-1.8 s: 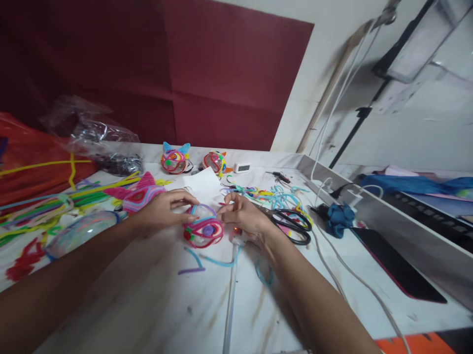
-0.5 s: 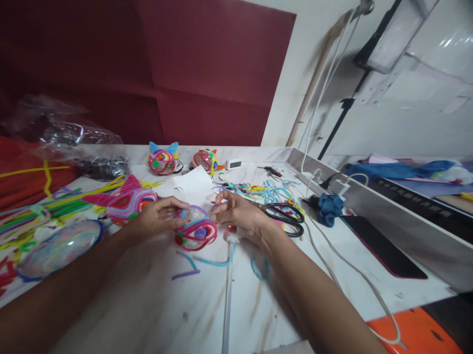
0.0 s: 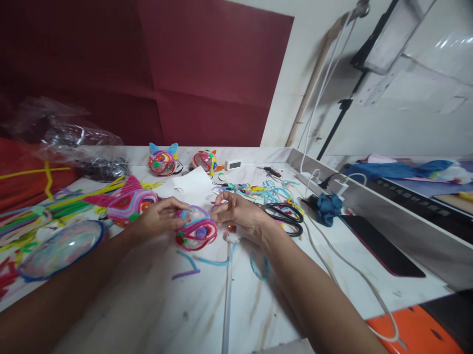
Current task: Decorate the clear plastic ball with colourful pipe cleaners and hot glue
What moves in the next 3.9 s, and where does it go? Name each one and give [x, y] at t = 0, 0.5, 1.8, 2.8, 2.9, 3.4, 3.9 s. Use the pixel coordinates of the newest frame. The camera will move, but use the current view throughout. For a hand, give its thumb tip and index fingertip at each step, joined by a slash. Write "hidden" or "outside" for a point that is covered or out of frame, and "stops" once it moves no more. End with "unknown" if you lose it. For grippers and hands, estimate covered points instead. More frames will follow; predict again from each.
clear plastic ball decorated with pipe cleaners: [196, 228] [196, 226] [186, 215] [182, 211] [183, 211] stops
white hot glue gun: [231, 231] [231, 231] [231, 231] [250, 209] [248, 212] [240, 219] [231, 226]
left hand: [189, 221]/[185, 212] [188, 219]/[183, 210] [187, 207]/[175, 201] [178, 203]/[173, 199] [177, 202]/[173, 199] [181, 205]/[173, 199] [183, 206]/[175, 201]
right hand: [211, 225]/[218, 204] [218, 216]/[218, 200] [249, 236]/[237, 229] [244, 221]/[242, 227] [241, 225]/[238, 230] unknown

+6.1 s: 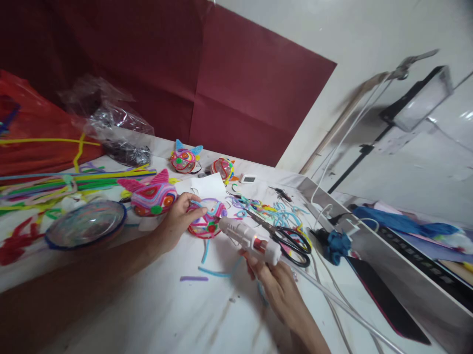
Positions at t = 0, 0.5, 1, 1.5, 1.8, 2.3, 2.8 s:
white hot glue gun: [253, 241] [252, 241] [251, 241] [255, 242] [259, 241] [264, 253] [224, 255]
right hand: [250, 256]/[252, 279] [250, 257]/[252, 281] [250, 255]/[252, 280] [254, 255]/[245, 266] [257, 254]/[245, 261] [262, 269]/[261, 271] [248, 279]/[232, 259]

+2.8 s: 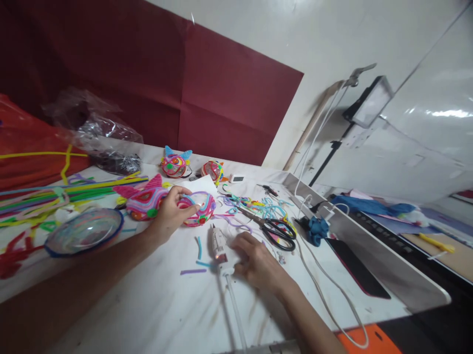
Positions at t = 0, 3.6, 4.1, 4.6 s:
clear plastic ball decorated with pipe cleaners: [197, 208] [205, 212] [207, 205] [207, 204]
left hand: [202, 208]/[189, 195] [198, 213]/[198, 203] [199, 207]/[197, 195] [199, 205]/[199, 194]

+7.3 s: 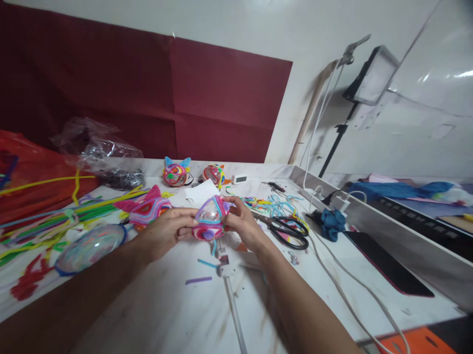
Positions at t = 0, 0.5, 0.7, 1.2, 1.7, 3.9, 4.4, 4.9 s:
clear plastic ball decorated with pipe cleaners: [211, 217] [210, 217] [210, 218] [210, 219] [211, 219] [210, 214] [201, 200] [200, 199]
right hand: [221, 219]/[222, 202] [221, 220]/[223, 202] [221, 220]/[223, 202] [221, 221]/[222, 203] [220, 220]/[221, 203] [229, 203]/[224, 197] [246, 266]/[233, 263] [249, 267]/[233, 254]

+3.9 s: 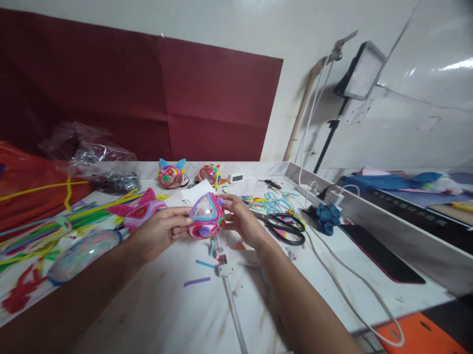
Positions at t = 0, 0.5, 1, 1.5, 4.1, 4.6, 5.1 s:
clear plastic ball decorated with pipe cleaners: [206, 215] [196, 202] [194, 201] hidden [201, 206] stops
white hot glue gun: [221, 257] [221, 257] [221, 254] [222, 247] [250, 228] stops
right hand: [225, 203]/[220, 197] [243, 265]/[230, 263] [247, 266]/[231, 253] [247, 264]/[228, 251] [255, 253]/[248, 249] [256, 250]/[247, 248] [255, 250]/[244, 252]

